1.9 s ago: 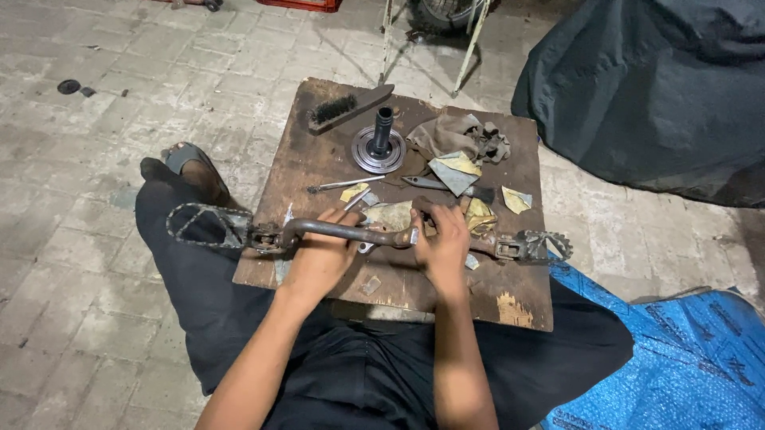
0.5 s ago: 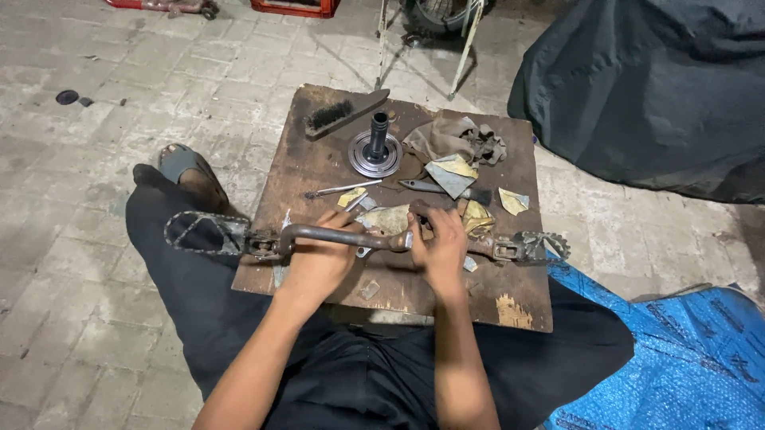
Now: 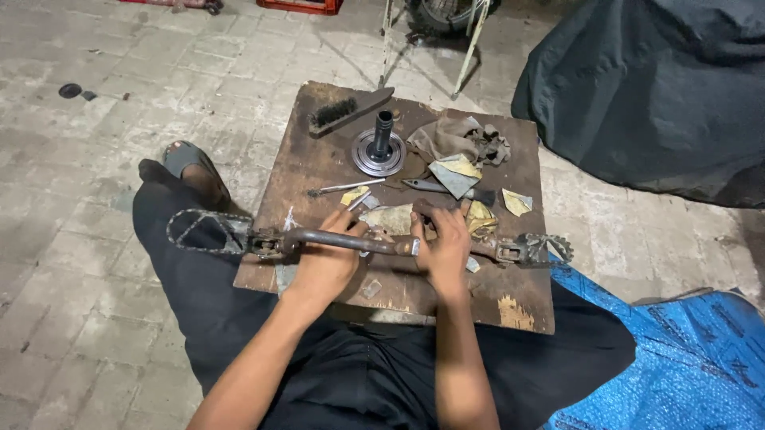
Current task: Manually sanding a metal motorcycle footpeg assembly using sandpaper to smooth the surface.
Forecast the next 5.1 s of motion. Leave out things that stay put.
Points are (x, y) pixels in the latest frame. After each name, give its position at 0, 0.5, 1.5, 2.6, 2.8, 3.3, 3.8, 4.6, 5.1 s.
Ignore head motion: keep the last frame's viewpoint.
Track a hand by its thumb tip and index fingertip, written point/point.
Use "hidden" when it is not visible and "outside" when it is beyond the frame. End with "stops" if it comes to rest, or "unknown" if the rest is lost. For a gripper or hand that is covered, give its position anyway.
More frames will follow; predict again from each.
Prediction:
left hand: (353, 240)/(371, 230) (358, 242)/(373, 234) (369, 237)/(379, 235) (367, 240)/(380, 231) (352, 244)/(365, 232) (354, 239)/(364, 228) (355, 239)/(363, 235) (379, 239)/(390, 230) (378, 241)/(391, 231)

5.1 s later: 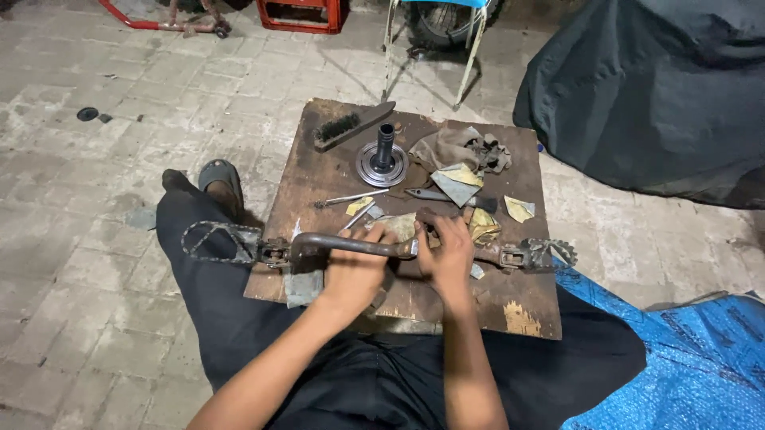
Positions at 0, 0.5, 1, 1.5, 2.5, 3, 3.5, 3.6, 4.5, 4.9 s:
left hand: (382, 248)/(395, 238) (368, 248)/(385, 238) (367, 250)/(384, 238) (367, 249)/(382, 238) (375, 247)/(384, 244) (374, 251)/(388, 239) (375, 255)/(391, 239) (359, 257)/(376, 239) (381, 249)/(396, 239) (377, 250)/(395, 239)

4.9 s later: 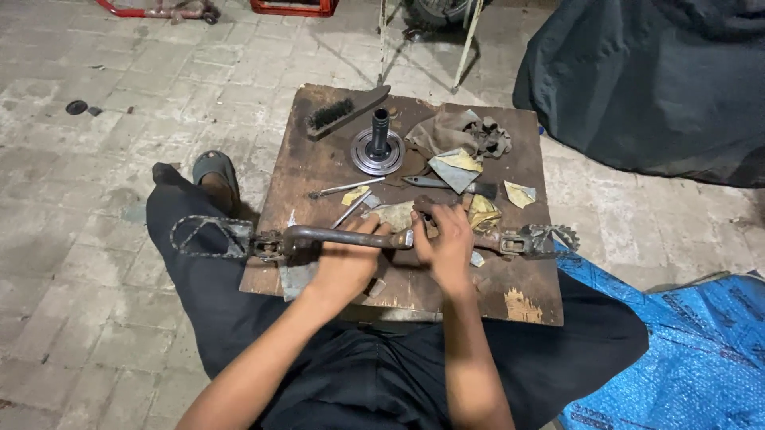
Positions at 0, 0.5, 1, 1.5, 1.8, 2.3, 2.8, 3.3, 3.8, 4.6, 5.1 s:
left hand: (372, 242)/(391, 231) (363, 239)/(374, 234) (358, 244)/(372, 234) (352, 246)/(369, 237) (357, 240)/(375, 234) (366, 241)/(385, 230) (363, 240)/(384, 232) (367, 241)/(387, 230) (370, 242)/(387, 232) (351, 246)/(363, 234) (348, 253)/(365, 229)

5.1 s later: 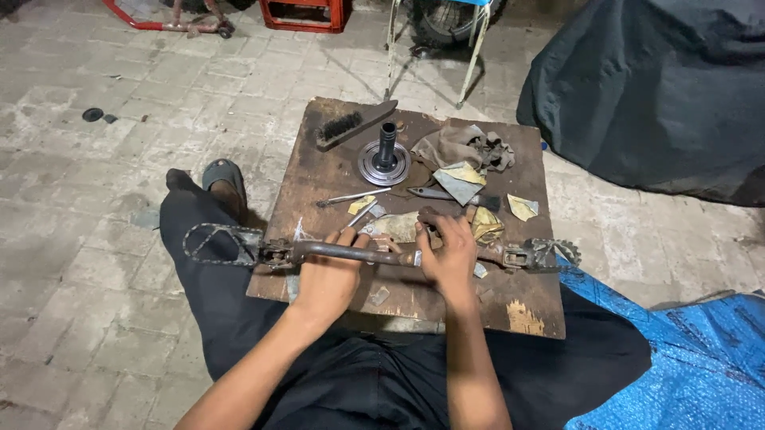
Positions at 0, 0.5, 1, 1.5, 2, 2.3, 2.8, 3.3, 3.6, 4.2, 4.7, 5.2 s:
metal motorcycle footpeg assembly with kickstand: (381, 253) (379, 255) (382, 255) (382, 252) (381, 254) (380, 257) (378, 261) (377, 254) (374, 251) (372, 245) (369, 250) (364, 252)
small dark sandpaper piece: hidden hidden hidden hidden hidden hidden hidden hidden (320, 316) (313, 297) (308, 284) hidden
left hand: (351, 261)/(368, 237) (355, 257)/(370, 242) (360, 257)/(376, 244) (365, 257)/(376, 254) (358, 255)/(375, 248) (365, 271)/(377, 264) (363, 258)/(373, 257) (373, 266)/(376, 243) (349, 362)/(347, 351) (303, 247)/(317, 245) (291, 252)/(294, 232) (302, 243)/(305, 247)
right hand: (419, 225)/(421, 223) (416, 225)/(419, 222) (418, 225)/(420, 223) (420, 224)/(424, 224) (417, 224)/(420, 223) (418, 228)/(420, 225) (403, 245)/(410, 237) (383, 247)/(384, 244) (386, 242)/(387, 232) (383, 246)/(382, 239) (378, 239)/(373, 235) (374, 238)/(375, 231)

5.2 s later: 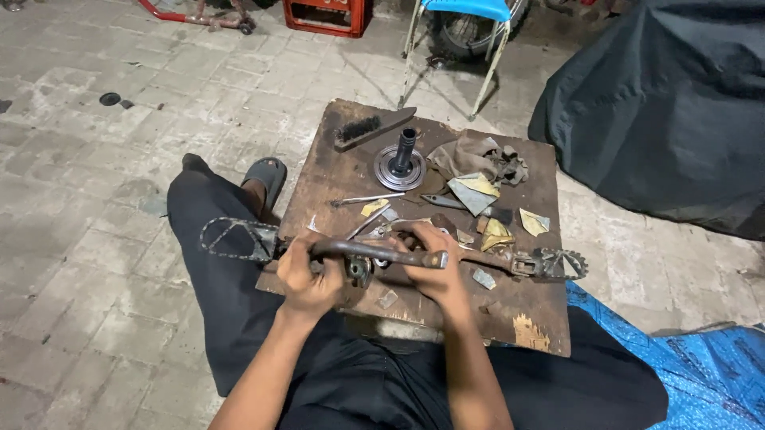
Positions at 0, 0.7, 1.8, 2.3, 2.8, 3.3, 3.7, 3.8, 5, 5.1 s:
left hand: (329, 239)/(329, 244) (340, 217)/(339, 235) (345, 226)/(349, 248) (344, 226)/(345, 248) (344, 222)/(345, 242) stops
right hand: (393, 240)/(395, 234) (394, 244)/(398, 244) (397, 242)/(399, 238) (400, 242)/(398, 232) (404, 235)/(398, 235) (403, 245)/(398, 246) (383, 250)/(374, 238) (386, 243)/(379, 244) (394, 261)/(378, 234) (381, 256)/(370, 241)

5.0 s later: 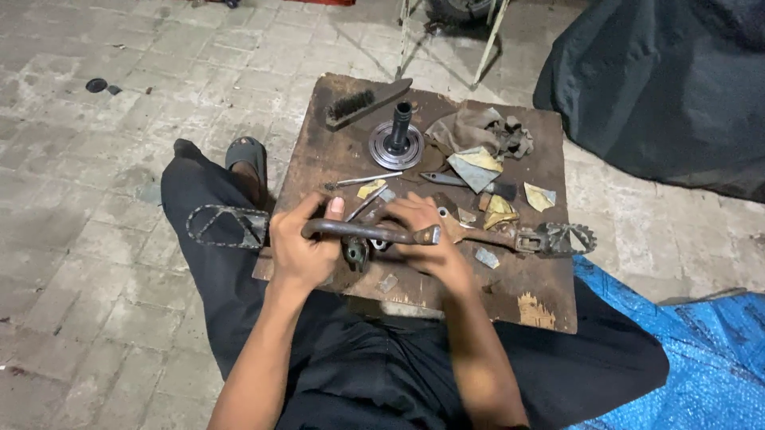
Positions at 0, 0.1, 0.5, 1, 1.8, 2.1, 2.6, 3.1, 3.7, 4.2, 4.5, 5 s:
right hand: (392, 243)/(374, 215) (378, 238)/(366, 224) (372, 227)/(371, 222) (388, 228)/(391, 222) (418, 253)/(408, 228) (409, 242)/(409, 224) (406, 238)/(396, 228) (404, 237)/(387, 232) (387, 238)/(387, 213) (399, 237)/(384, 231) (384, 234)/(364, 222) (388, 230)/(372, 225)

